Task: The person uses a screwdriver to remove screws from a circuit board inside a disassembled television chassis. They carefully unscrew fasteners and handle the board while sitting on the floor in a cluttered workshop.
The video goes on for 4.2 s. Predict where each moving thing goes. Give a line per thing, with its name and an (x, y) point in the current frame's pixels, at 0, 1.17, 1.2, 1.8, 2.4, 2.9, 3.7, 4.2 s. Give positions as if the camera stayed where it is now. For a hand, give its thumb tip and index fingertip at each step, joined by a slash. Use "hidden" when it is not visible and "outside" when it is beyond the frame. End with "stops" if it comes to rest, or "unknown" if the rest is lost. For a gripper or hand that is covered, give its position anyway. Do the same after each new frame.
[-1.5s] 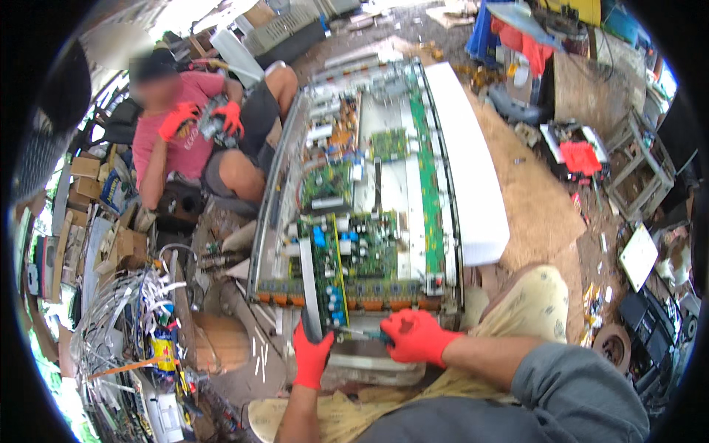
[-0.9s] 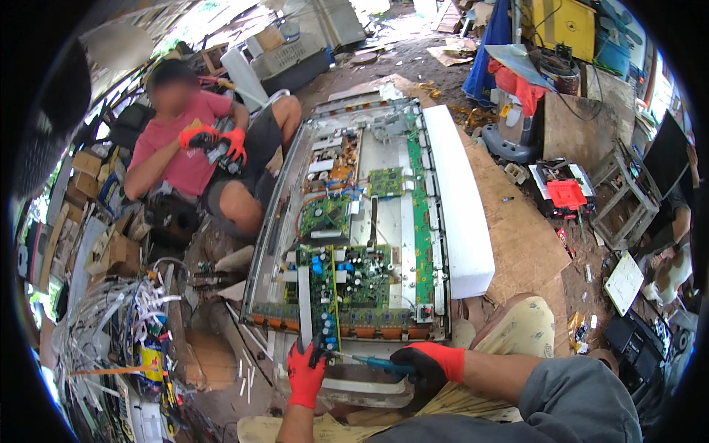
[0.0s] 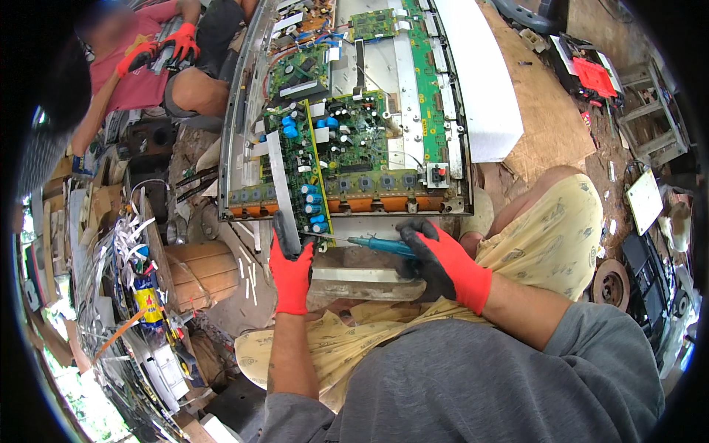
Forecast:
left hand: (310, 245)/(281, 224) (312, 248)/(284, 218) (314, 249)/(287, 219) (341, 252)/(314, 221) (335, 250)/(312, 223) (331, 242)/(284, 216) (312, 243)/(280, 214) (306, 246)/(283, 217)
right hand: (407, 242)/(400, 234) (395, 262)/(393, 254) (396, 261)/(392, 248) (391, 255)/(385, 234) (418, 238)/(410, 243) (415, 227)/(408, 228) (408, 238)/(404, 228) (408, 243)/(402, 234)

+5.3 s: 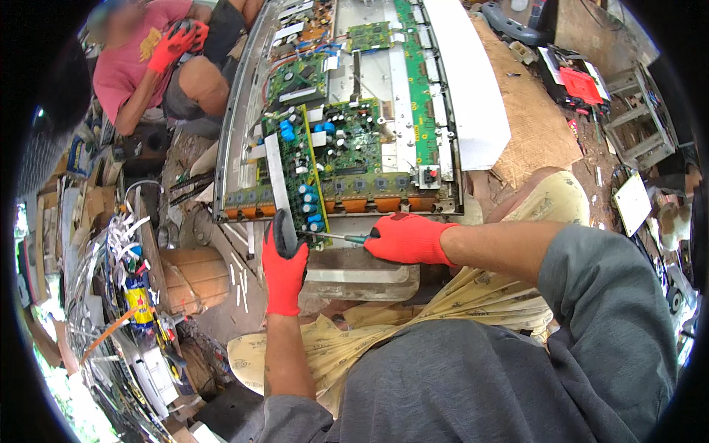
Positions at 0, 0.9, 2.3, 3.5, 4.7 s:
teal-handled screwdriver: (356, 238) (350, 240) (324, 238) hidden (369, 240)
left hand: (302, 245)/(282, 214) (298, 247)/(277, 213) (297, 250)/(282, 214) (328, 250)/(327, 232) (319, 250)/(320, 231)
right hand: (372, 246)/(382, 241) (367, 255)/(362, 234) (341, 251)/(342, 241) (339, 246)/(343, 233) (411, 239)/(404, 232)

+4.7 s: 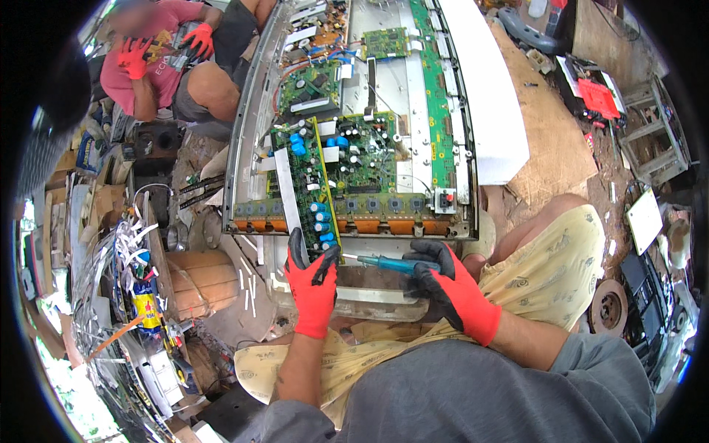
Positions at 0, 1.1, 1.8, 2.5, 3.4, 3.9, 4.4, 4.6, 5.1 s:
teal-handled screwdriver: (380, 261) (378, 260) (375, 255) (386, 254) (387, 250) (385, 248) (386, 247) (392, 249) (385, 248)
green circuit board with blue capacitors and metal heatsink: (306, 190) (303, 190) (299, 179) (303, 175) (307, 175) (310, 172) stops
left hand: (330, 267)/(331, 248) (331, 258)/(320, 245) (338, 257)/(334, 242) (337, 258)/(336, 246) (339, 252)/(336, 241) (340, 254)/(321, 225) (339, 251)/(337, 236) stops
right hand: (423, 263)/(416, 254) (406, 255)/(402, 257) (396, 250)/(394, 251) (405, 240)/(401, 250) (406, 241)/(400, 237) (401, 249)/(399, 240) (406, 252)/(404, 244) (409, 252)/(407, 241) (404, 247)/(404, 244)

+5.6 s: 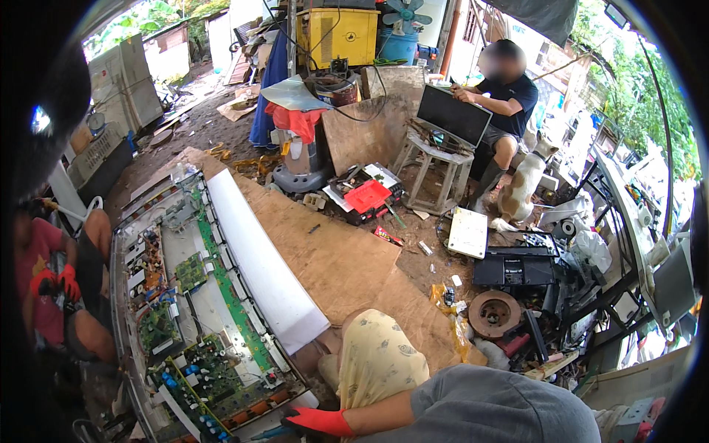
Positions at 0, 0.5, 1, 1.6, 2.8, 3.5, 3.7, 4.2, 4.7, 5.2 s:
teal-handled screwdriver: (271, 433) (268, 432) (271, 435) (274, 438) hidden (272, 431) (273, 431) (273, 430) (269, 420) (239, 380)
left hand: outside/(231, 440) outside/(234, 438) outside/(223, 429) outside outside/(197, 436) outside/(196, 433) outside/(196, 435) outside/(209, 439) (216, 440)/(200, 432) outside/(206, 433)
right hand: (286, 426)/(280, 420) (284, 425)/(278, 418) (291, 420)/(285, 407) (297, 431)/(292, 427) (282, 431)/(280, 428) (282, 426)/(282, 422) (283, 425)/(282, 422) (283, 423)/(281, 420) (280, 415)/(278, 405) (253, 389)/(241, 374)

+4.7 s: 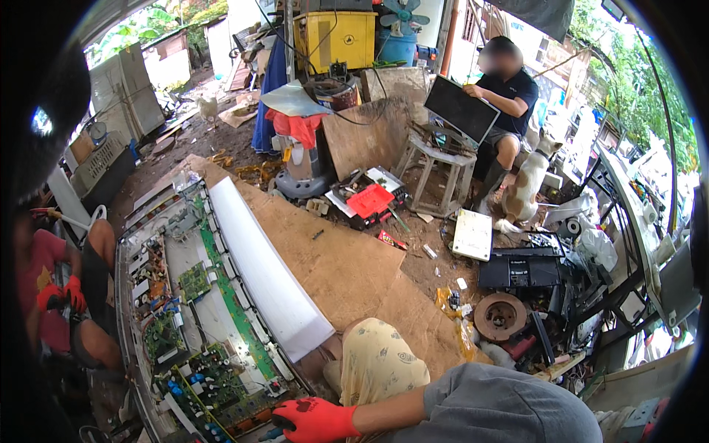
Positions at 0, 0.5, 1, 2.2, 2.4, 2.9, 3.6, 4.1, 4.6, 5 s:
teal-handled screwdriver: (273, 433) (241, 394) (249, 410) (260, 413) (261, 413) outside outside (255, 442) stops
green circuit board with blue capacitors and metal heatsink: (194, 408) (190, 401) (194, 409) (193, 413) (196, 418) outside (192, 440) stops
left hand: outside/(204, 442) outside outside outside/(209, 438) outside/(216, 442) outside stops
right hand: (283, 429)/(282, 419) (255, 403)/(243, 388) (263, 409)/(252, 394) (273, 418)/(263, 403) (282, 414)/(269, 402) outside/(261, 435) (273, 442)/(267, 431) (274, 438)/(268, 429) stops

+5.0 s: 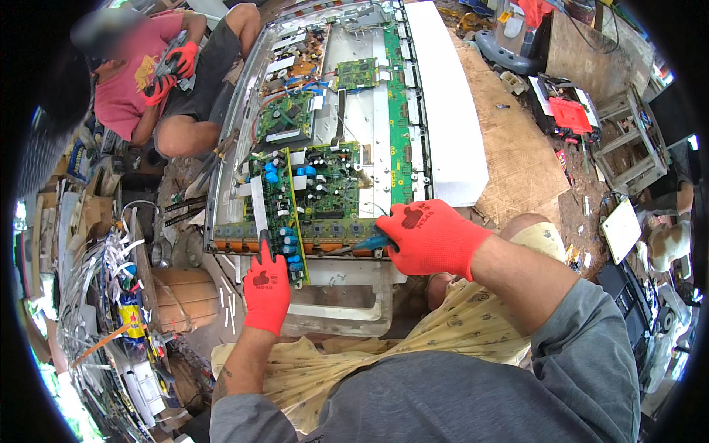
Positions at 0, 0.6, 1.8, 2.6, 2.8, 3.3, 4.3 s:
teal-handled screwdriver: (369, 244) (370, 242) (372, 235) (352, 261) (349, 264) (346, 274) (347, 266)
left hand: (278, 276)/(275, 265) (278, 276)/(272, 262) (333, 293)/(335, 282) (297, 285)/(272, 259) (297, 285)/(271, 259) (292, 283)/(269, 260) (297, 282)/(277, 260)
right hand: (394, 249)/(394, 237) (401, 246)/(396, 229) (401, 236)/(390, 218) (388, 268)/(385, 248) (385, 278)/(379, 259) (376, 288)/(372, 266) (365, 261)/(374, 278)

